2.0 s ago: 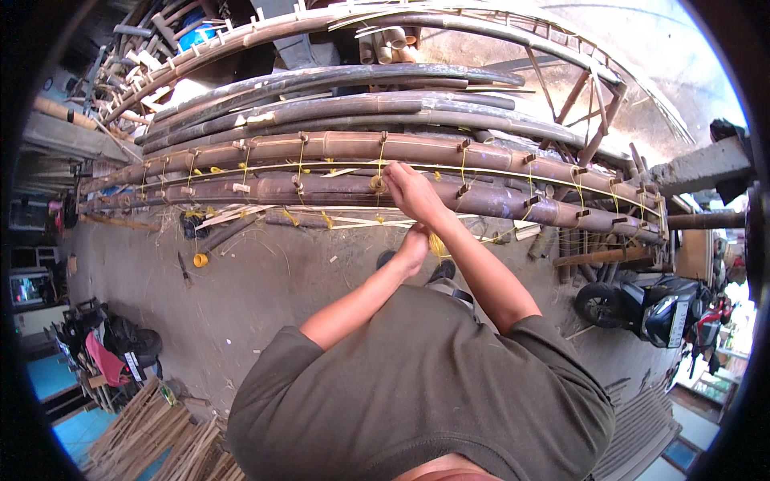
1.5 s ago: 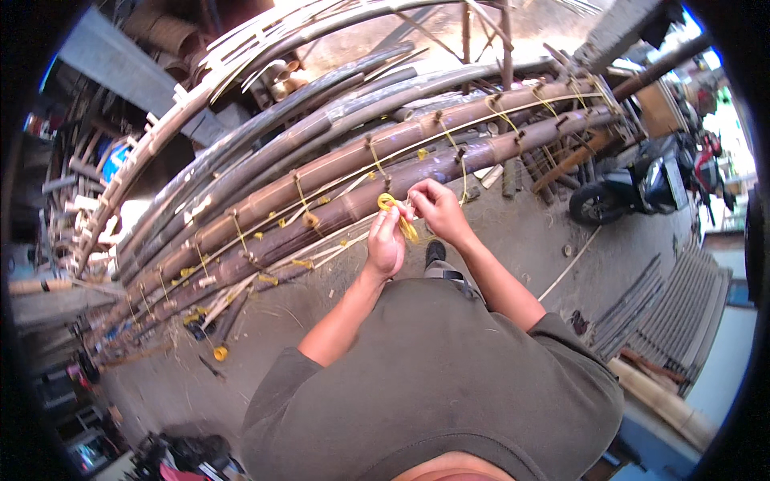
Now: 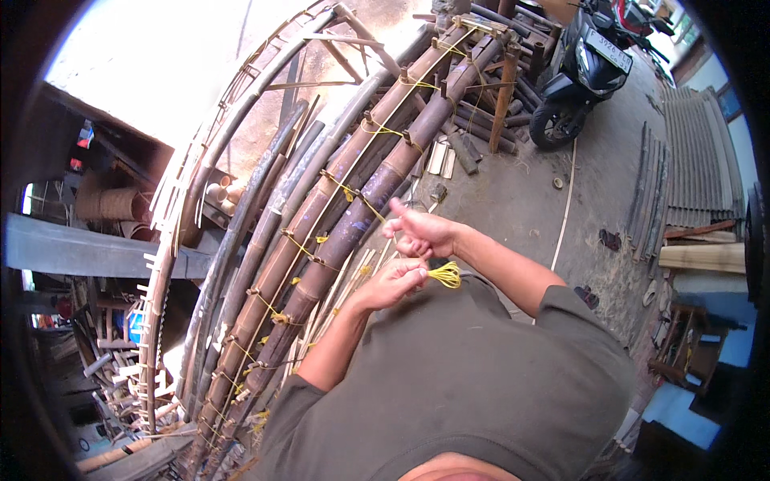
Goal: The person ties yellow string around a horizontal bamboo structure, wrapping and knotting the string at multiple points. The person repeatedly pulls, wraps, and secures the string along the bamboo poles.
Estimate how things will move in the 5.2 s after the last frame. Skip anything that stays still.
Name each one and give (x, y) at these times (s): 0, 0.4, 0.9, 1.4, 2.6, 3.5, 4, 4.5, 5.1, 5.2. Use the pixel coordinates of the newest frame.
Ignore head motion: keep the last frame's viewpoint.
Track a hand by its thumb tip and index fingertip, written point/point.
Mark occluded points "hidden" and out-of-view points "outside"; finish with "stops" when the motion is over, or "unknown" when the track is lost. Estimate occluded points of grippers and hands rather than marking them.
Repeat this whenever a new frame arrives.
yellow string bundle: (444, 275) (442, 252) (354, 195) stops
long yellow string: hidden hidden hidden hidden hidden (461, 65) (465, 95) (405, 142) (430, 186) (431, 197)
left hand: (407, 263)/(409, 277) (422, 247)/(422, 260) (419, 226)/(421, 233) (379, 301)/(373, 296) (357, 230)/(361, 221) (455, 65)/(456, 72) (470, 121)/(475, 125) (416, 192)/(424, 192) (445, 173)/(461, 175) (448, 188)/(452, 183)
right hand: (395, 209)/(383, 235) (404, 190)/(394, 219) (400, 215)/(398, 218) (294, 308)/(294, 307) (357, 223)/(360, 220) (471, 60)/(472, 63) (461, 66)/(459, 67) (404, 128)/(408, 131) (459, 183)/(461, 193) (458, 182)/(461, 194)

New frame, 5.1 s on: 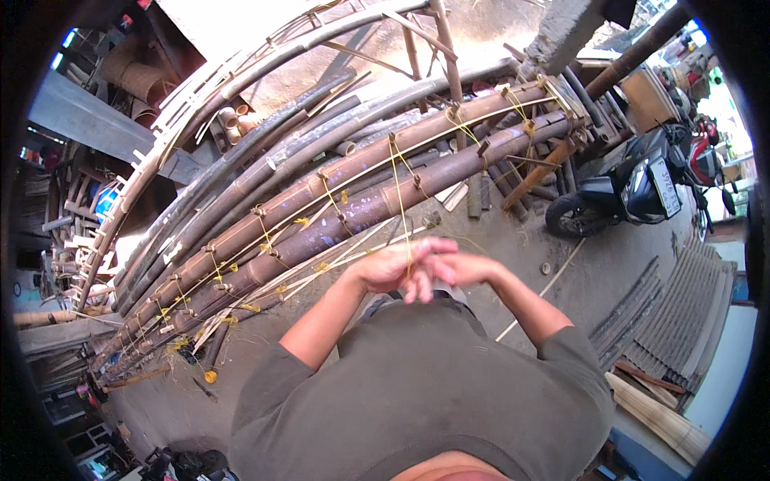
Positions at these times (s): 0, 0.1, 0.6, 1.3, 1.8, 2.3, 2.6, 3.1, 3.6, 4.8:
long yellow string: (408, 247) (404, 256) (395, 260) (401, 262) (373, 257) (391, 268) (390, 272) (366, 273) (353, 252) (371, 206)
left hand: (426, 247)/(445, 249) (423, 259)/(433, 249) (412, 235)/(431, 232) (426, 259)/(426, 211) (398, 238)/(422, 230) (412, 265)/(424, 251) (406, 266)/(411, 245) (384, 254)/(402, 246) (354, 228)/(382, 230) (373, 222)/(384, 208)
right hand: (438, 258)/(435, 266) (436, 258)/(433, 269) (428, 262)/(429, 267) (424, 280)/(426, 290) (433, 273)/(435, 281) (438, 236)/(433, 248) (425, 262)/(424, 276) (409, 274)/(411, 283) (393, 263)/(391, 263) (384, 216)/(376, 222)

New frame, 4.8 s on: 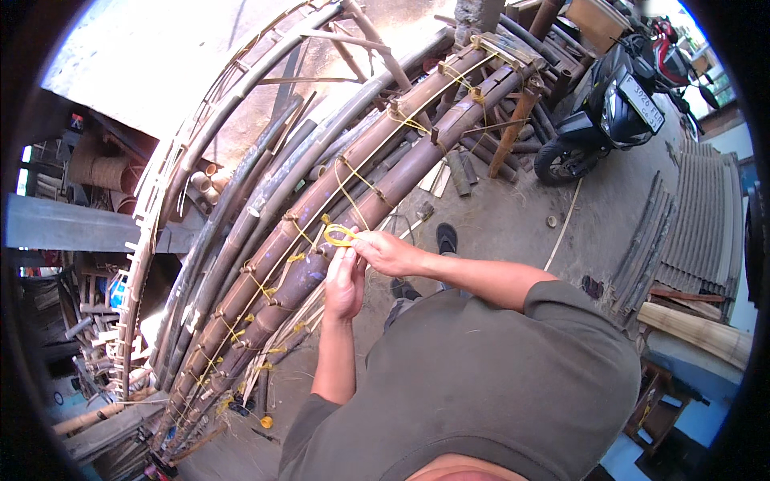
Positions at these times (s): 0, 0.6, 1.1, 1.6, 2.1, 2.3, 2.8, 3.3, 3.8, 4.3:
long yellow string: (339, 236) (361, 197) (389, 171) (410, 161) (409, 184) (362, 189) (390, 201) (367, 196) (420, 229) (307, 147)
left hand: (346, 250)/(354, 231) (366, 200)/(375, 198) (393, 173)/(401, 175) (412, 161)/(419, 158) (408, 193)/(408, 191) (373, 203)/(375, 201) (387, 224)/(394, 231) (367, 213)/(374, 222) (394, 226)/(399, 235) (286, 191)/(277, 192)
right hand: (354, 241)/(350, 248) (463, 112)/(464, 109) (476, 104)/(478, 98) (463, 100)/(461, 102) (401, 154)/(393, 142) (376, 221)/(357, 196) (389, 170)/(374, 207) (364, 200)/(360, 225) (383, 176)/(382, 207) (398, 229)/(402, 217)

